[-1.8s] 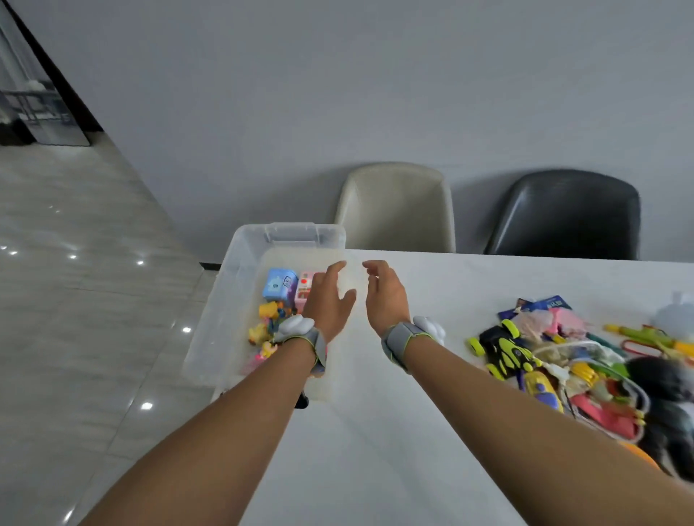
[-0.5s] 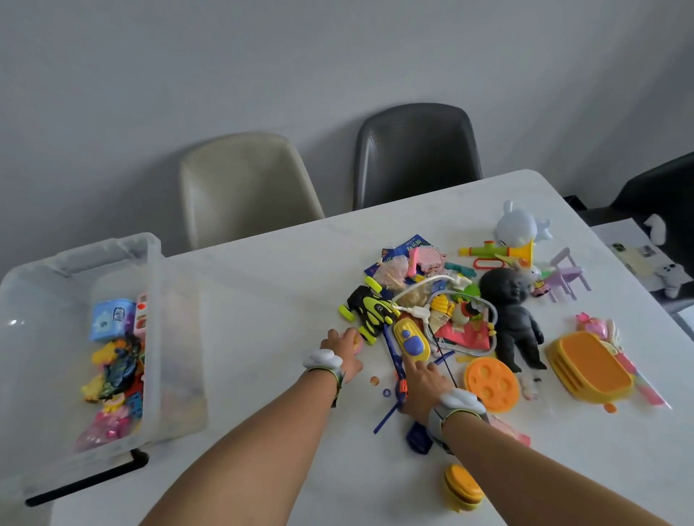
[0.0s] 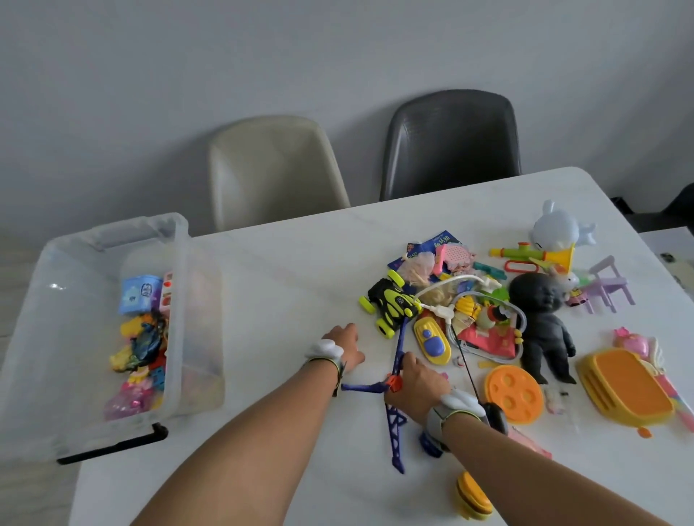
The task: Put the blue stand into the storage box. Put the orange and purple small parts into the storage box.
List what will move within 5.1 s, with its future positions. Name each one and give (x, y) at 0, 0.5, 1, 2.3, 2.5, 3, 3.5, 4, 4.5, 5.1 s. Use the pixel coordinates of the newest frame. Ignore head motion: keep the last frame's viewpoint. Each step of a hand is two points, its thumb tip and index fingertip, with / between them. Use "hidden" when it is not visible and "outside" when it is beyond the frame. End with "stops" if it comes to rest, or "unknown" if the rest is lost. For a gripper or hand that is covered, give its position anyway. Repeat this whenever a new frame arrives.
blue lattice stand with orange hub: (391, 384) (351, 394) (274, 313) (163, 248) (134, 245) (87, 306) (125, 324) (133, 345) stops
left hand: (361, 353)/(354, 338) (307, 332)/(306, 324) (214, 297)/(207, 287) (166, 306)/(175, 307) (131, 277)/(142, 282) (67, 287)/(72, 275) (101, 331)/(103, 326) (101, 297)/(107, 286) (237, 285)/(247, 274) (392, 370)/(393, 345)
right hand: (388, 386)/(405, 373) (344, 402)/(362, 380) (262, 316)/(273, 281) (146, 255)/(152, 230) (117, 252)/(123, 225) (78, 310)/(74, 281) (132, 314)/(127, 297) (134, 291)/(122, 284) (262, 299)/(251, 281) (459, 372)/(437, 342)

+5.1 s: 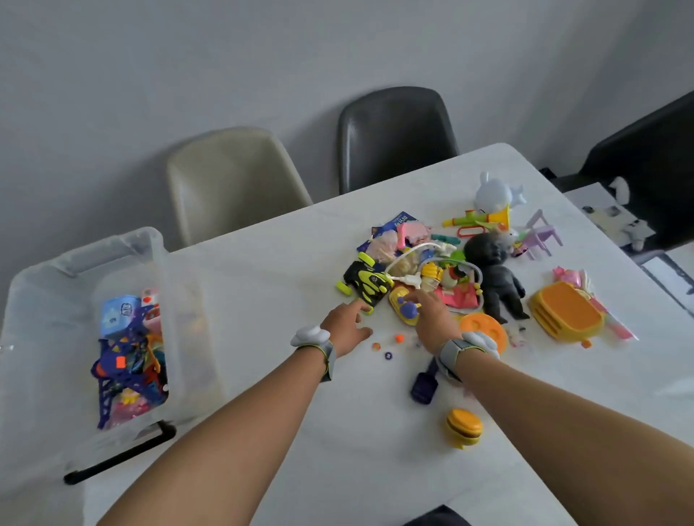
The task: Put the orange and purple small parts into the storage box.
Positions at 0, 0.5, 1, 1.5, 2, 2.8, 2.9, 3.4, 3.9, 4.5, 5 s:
small purple and blue bits: hidden (420, 337) (420, 337) (417, 336) (412, 336) (406, 334) (407, 333) hidden hidden hidden hidden
dark blue toy shovel: (425, 385) (425, 385) (425, 385) (425, 385) (425, 385) (425, 385) (425, 385) (425, 385) (425, 365) (387, 349) (303, 289)
left hand: (371, 331)/(368, 311) (390, 357)/(384, 338) (383, 347)/(384, 340) (391, 352)/(389, 343) (398, 351)/(397, 342) (394, 354)/(390, 351) (394, 352)/(389, 351) (377, 333)/(378, 340) (403, 342)/(394, 334) (354, 342)/(349, 351) (282, 289)/(281, 300)
right hand: (428, 320)/(406, 300) (432, 351)/(428, 341) (430, 352)/(422, 336) (425, 345)/(420, 331) (419, 343)/(410, 329) (414, 346)/(407, 334) (413, 344)/(408, 331) (420, 315)/(425, 337) (417, 380)/(426, 377) (383, 359)/(388, 362) (296, 297)/(304, 303)

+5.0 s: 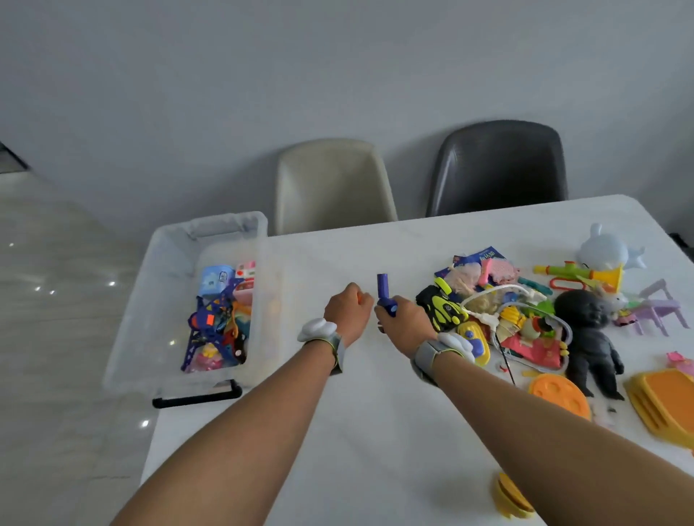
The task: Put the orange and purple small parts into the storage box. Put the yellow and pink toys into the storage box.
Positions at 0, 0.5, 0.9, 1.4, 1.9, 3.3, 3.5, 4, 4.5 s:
dark blue toy shovel: (386, 299) (272, 263) (199, 292) (225, 313) hidden hidden hidden hidden hidden
pink toy washing machine: (566, 461) (566, 461) (566, 461) (566, 461) (566, 461) (566, 461) (566, 461) (545, 453) (533, 450)
left hand: (365, 294)/(361, 304) (248, 266)/(253, 272) (196, 323)/(201, 323) (212, 367)/(223, 359) (206, 344)/(218, 339) (467, 377)/(465, 362) (512, 430)/(500, 401) (571, 512)/(528, 454) (541, 505)/(516, 467)
right hand: (377, 305)/(382, 312) (263, 274)/(268, 277) (192, 303)/(211, 309) (225, 325)/(239, 318) (234, 312)/(239, 305) (555, 377)/(531, 348) (599, 419)/(579, 387) (565, 483)/(581, 447) (559, 485)/(565, 444)

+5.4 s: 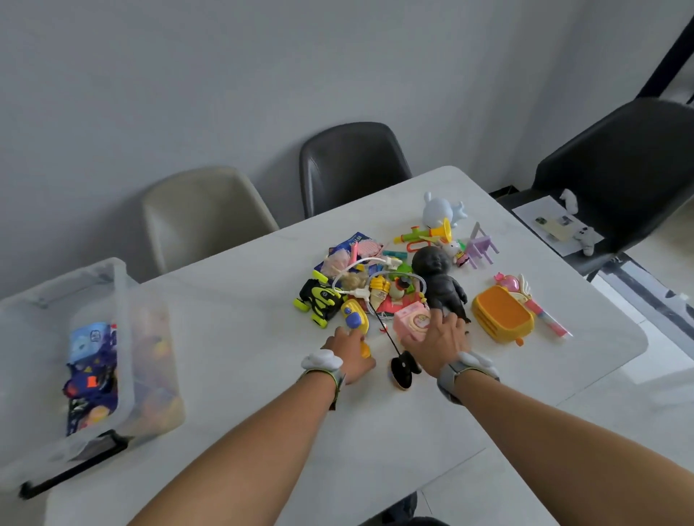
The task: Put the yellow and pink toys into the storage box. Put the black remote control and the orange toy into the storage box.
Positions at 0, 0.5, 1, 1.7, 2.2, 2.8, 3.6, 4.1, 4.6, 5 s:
yellow toy burger: (363, 349) (246, 324) (112, 331) (91, 425) (103, 426) (119, 415) stops
pink toy washing machine: (414, 322) (285, 304) (143, 304) (89, 364) (113, 359) (129, 372) stops
left hand: (374, 361)/(361, 341) (261, 330)/(244, 310) (132, 331)/(105, 314) (92, 411)/(81, 402) (103, 408)/(92, 411) (80, 347)/(82, 348) (255, 322)/(255, 316) (375, 347)/(363, 334) (433, 371)/(395, 356) (420, 376)/(391, 358)
right hand: (405, 330)/(433, 314) (277, 318)/(307, 296) (133, 324)/(170, 291) (89, 378)/(111, 347) (105, 379)/(122, 360) (104, 335)/(99, 325) (292, 304)/(287, 290) (427, 333)/(416, 307) (423, 338)/(434, 315) (408, 354)/(429, 317)

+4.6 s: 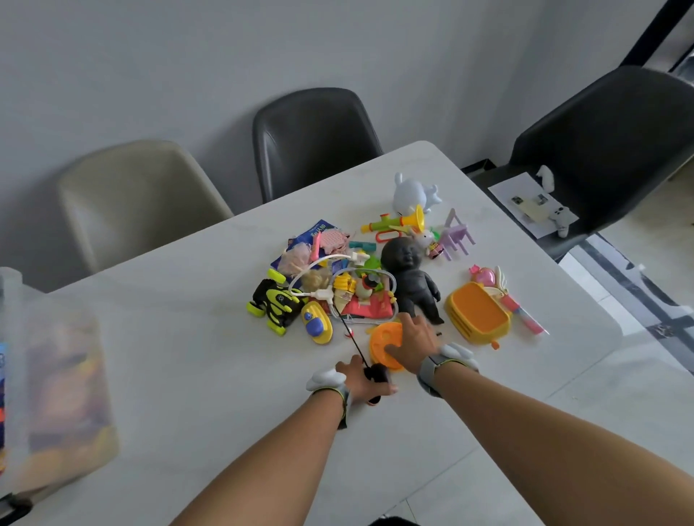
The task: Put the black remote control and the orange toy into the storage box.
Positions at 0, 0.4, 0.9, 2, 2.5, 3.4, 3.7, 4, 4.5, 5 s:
black remote control with antenna: (376, 380) (367, 380) (334, 361) (52, 383) outside outside outside outside outside outside
round orange toy with dimples: (388, 345) (385, 345) (375, 332) (117, 337) outside outside outside outside outside outside
left hand: (397, 386)/(357, 365) (384, 392)/(352, 369) (350, 380)/(325, 350) (89, 397)/(33, 352) outside outside outside outside outside outside
right hand: (386, 347)/(399, 318) (371, 365)/(394, 319) (356, 357)/(390, 307) (82, 381)/(130, 300) outside outside outside outside outside (5, 346)/outside

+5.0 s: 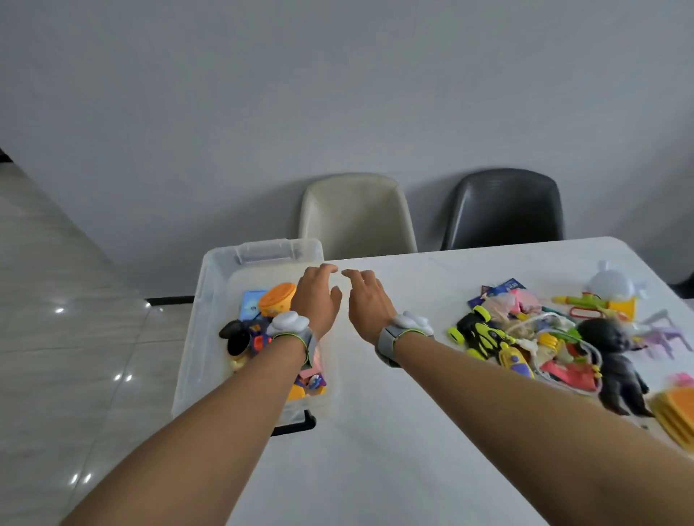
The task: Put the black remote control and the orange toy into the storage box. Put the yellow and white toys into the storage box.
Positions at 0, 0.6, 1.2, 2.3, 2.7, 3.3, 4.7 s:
yellow and blue oval toy: (515, 362) (515, 362) (525, 370) (535, 400) hidden hidden (490, 417)
small white toy figure: hidden (645, 434) (645, 434) hidden hidden (609, 422) (600, 426)
left hand: (335, 288)/(336, 270) (462, 354)/(463, 334) (540, 377)/(533, 353) (557, 413)/(545, 390) (582, 410)/(573, 403) (587, 407)/(577, 385) (536, 408)/(525, 409)
right hand: (360, 296)/(347, 270) (492, 343)/(485, 319) (574, 399)/(564, 382) (621, 416)/(650, 420) (640, 437)/(649, 435) (631, 428)/(633, 429) (600, 431)/(604, 428)

